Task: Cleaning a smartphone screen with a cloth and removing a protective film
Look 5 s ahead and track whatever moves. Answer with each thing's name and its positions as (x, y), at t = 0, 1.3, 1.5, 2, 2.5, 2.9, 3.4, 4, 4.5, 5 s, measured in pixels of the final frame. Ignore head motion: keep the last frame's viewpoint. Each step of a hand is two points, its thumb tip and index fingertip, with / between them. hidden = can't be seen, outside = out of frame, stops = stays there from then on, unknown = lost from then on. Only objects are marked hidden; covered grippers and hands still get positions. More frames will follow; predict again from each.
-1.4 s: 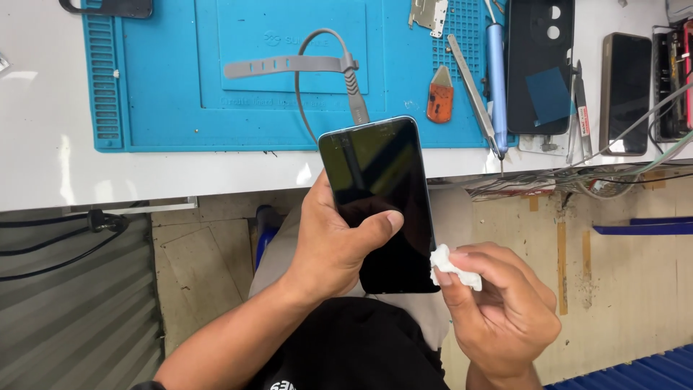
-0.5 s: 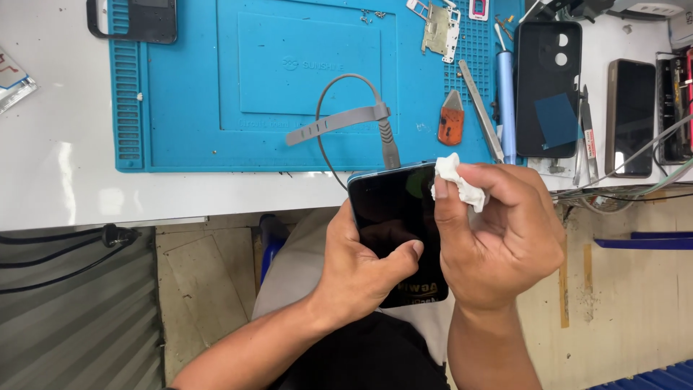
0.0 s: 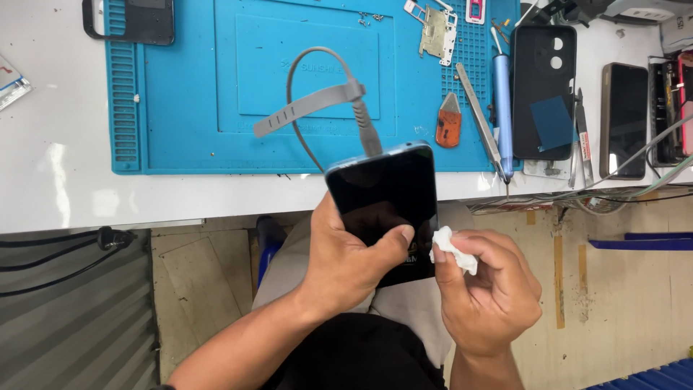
blue smartphone with gray charging cable: (387, 214) (394, 215) (393, 219) (396, 222) (400, 167) (395, 155) (398, 160) (414, 151) (432, 173) (432, 173)
crumpled white tissue: (452, 250) (480, 299) (467, 283) (455, 186) (476, 245) (502, 260) (441, 117) hidden hidden hidden
left hand: (405, 228)/(389, 206) (404, 223)/(394, 188) (410, 228)/(395, 191) (412, 228)/(393, 187) (419, 175)/(407, 139) (409, 158)/(391, 122) (384, 149)/(376, 131) (392, 143)/(392, 128) (423, 217)/(426, 179) (439, 244)/(432, 179)
right hand: (444, 244)/(459, 241) (471, 286)/(490, 284) (457, 270)/(474, 267) (441, 185)/(456, 175) (460, 234)/(474, 231) (486, 245)/(499, 240) (433, 122)/(441, 101) (470, 218)/(465, 165) (490, 227)/(473, 174) (489, 228)/(475, 179)

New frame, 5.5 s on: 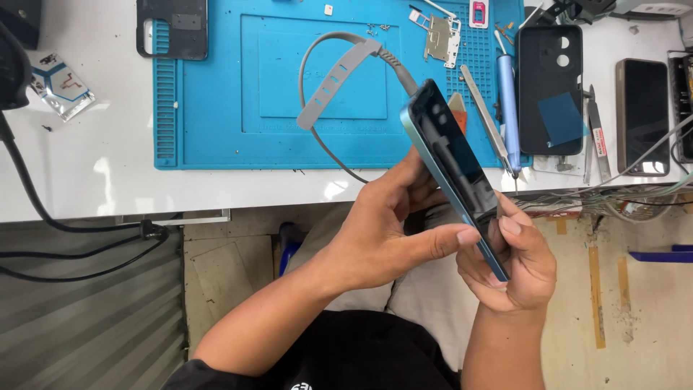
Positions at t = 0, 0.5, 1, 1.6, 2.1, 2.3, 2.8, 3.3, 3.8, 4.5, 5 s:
blue smartphone with gray charging cable: (458, 179) (454, 233) (487, 251) (469, 244) (460, 245) (456, 242) (454, 239) (448, 238) (445, 237) (442, 234) (448, 235)
left hand: (469, 231)/(457, 125) (443, 232)/(432, 176) (482, 264)/(460, 211) (467, 254)/(441, 207) (464, 259)/(437, 211) (458, 258)/(435, 211) (460, 257)/(430, 209) (458, 255)/(426, 209) (452, 253)/(427, 208) (427, 238)/(416, 194) (395, 213)/(415, 176)
right hand: (503, 223)/(475, 211) (495, 271)/(458, 244) (497, 278)/(504, 254) (482, 265)/(486, 245) (477, 275)/(474, 254) (474, 273)/(469, 254) (474, 270)/(464, 240) (467, 268)/(462, 242) (467, 265)/(457, 237) (452, 268)/(453, 231) (468, 289)/(476, 250)

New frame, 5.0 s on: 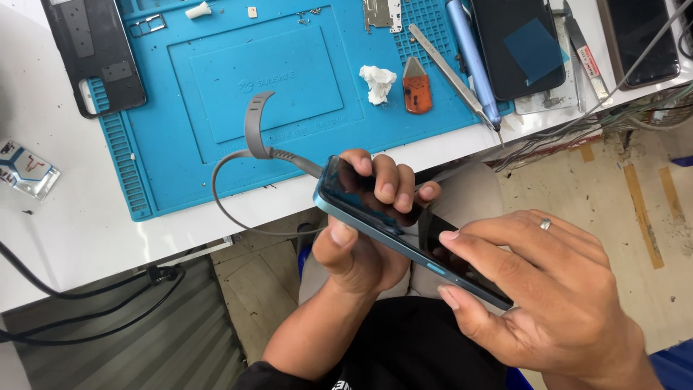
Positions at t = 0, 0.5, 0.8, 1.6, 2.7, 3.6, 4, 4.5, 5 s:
blue smartphone with gray charging cable: (414, 231) (417, 231) (411, 232) (406, 226) (441, 181) (302, 147) (311, 138) (306, 139) (344, 92)
left hand: (348, 225)/(366, 176) (334, 210)/(382, 156) (331, 204)/(391, 147) (323, 197)/(389, 138) (466, 241)/(440, 196) (362, 192)/(305, 161) (366, 185)/(305, 144) (354, 184)/(299, 138) (384, 139)/(341, 102)
right hand: (447, 282)/(450, 237) (453, 285)/(462, 250) (454, 289)/(448, 257) (440, 310)/(440, 252) (480, 223)/(479, 230) outside outside outside outside

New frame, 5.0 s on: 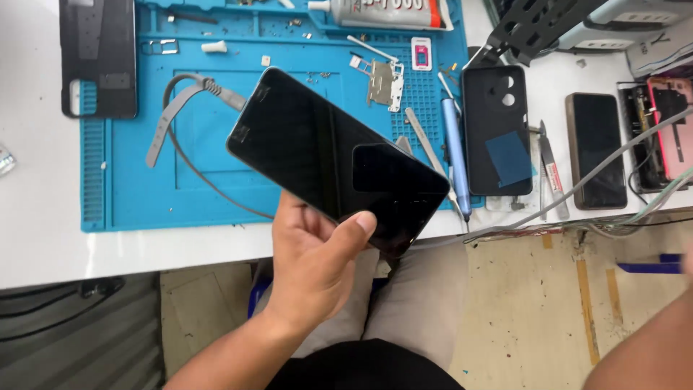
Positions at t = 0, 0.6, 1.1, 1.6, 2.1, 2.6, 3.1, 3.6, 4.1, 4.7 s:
blue smartphone with gray charging cable: (338, 163) (345, 185) (348, 187) (350, 189) (358, 190) (377, 200) (399, 217) (396, 216) (347, 204) (319, 224)
small clear tape strip: hidden (414, 283) (412, 273) (407, 275) (407, 272) (404, 284) (399, 299) (398, 306) hidden hidden
left hand: (366, 215)/(334, 169) (378, 250)/(349, 209) (380, 252)/(353, 214) (371, 245)/(347, 223) (372, 243)/(353, 215) (383, 249)/(368, 223) (388, 258)/(365, 241) (383, 263)/(369, 230) (361, 261)/(346, 210) (353, 274)/(325, 237)
right hand: (691, 246)/(667, 201) (420, 295)/(438, 216) (409, 282)/(418, 217) (408, 287)/(409, 225) (410, 276)/(418, 238) (403, 278)/(434, 245) (419, 280)/(453, 251) (416, 306)/(442, 262) (578, 243)/(586, 231) outside

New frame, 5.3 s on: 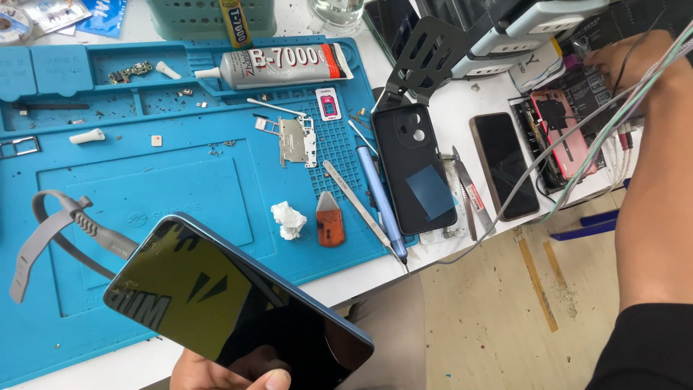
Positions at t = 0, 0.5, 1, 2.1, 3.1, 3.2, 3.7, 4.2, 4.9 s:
blue smartphone with gray charging cable: (239, 311) (235, 312) (249, 269) (273, 311) (275, 315) (272, 322) (332, 366) outside outside
small clear tape strip: hidden hidden (328, 349) hidden outside outside outside outside hidden
small clear tape strip: hidden hidden hidden (380, 340) (366, 365) (365, 368) outside outside hidden
left hand: (291, 366)/(239, 312) (281, 371)/(232, 307) (288, 326)/(256, 287) (314, 377)/(289, 355) (288, 353)/(277, 320) (290, 359)/(277, 330) outside/(330, 367) outside outside
right hand: (600, 67)/(591, 58) (587, 72)/(578, 72) (583, 256)/(551, 220) (381, 349)/(369, 309) (368, 367)/(352, 343) (367, 370)/(351, 346) outside outside/(389, 376) outside/(377, 376)

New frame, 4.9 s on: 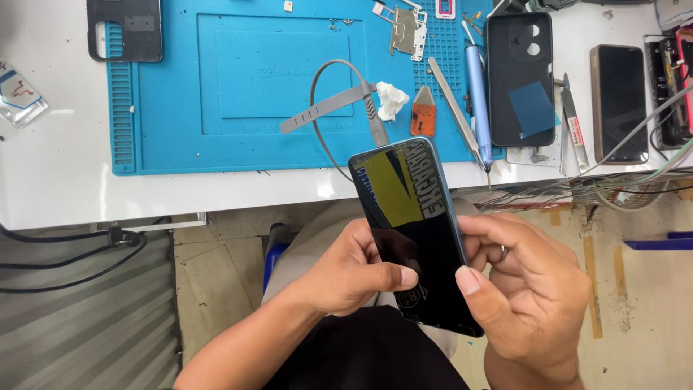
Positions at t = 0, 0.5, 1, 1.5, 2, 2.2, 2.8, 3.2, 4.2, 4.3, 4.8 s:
blue smartphone with gray charging cable: (417, 236) (413, 237) (411, 236) (428, 240) (429, 242) (434, 241) (440, 248) (441, 250) (429, 255) (429, 258) (470, 316)
left hand: (413, 276)/(409, 265) (411, 275)/(424, 246) (409, 274)/(404, 260) (407, 263)/(389, 280) (404, 262)/(379, 285) (403, 263)/(374, 283) (384, 227)/(357, 252) (381, 231)/(361, 256) (379, 226)/(350, 258) (385, 230)/(381, 245) (439, 270)/(442, 271)
right hand: (463, 266)/(465, 222) (456, 254)/(461, 219) (450, 255)/(455, 217) (456, 229)/(436, 218) (456, 234)/(436, 220) (462, 237)/(450, 229) (478, 256)/(466, 232) (479, 260)/(467, 234) (463, 263)/(452, 248) (462, 264)/(449, 248) (507, 320)/(485, 302)

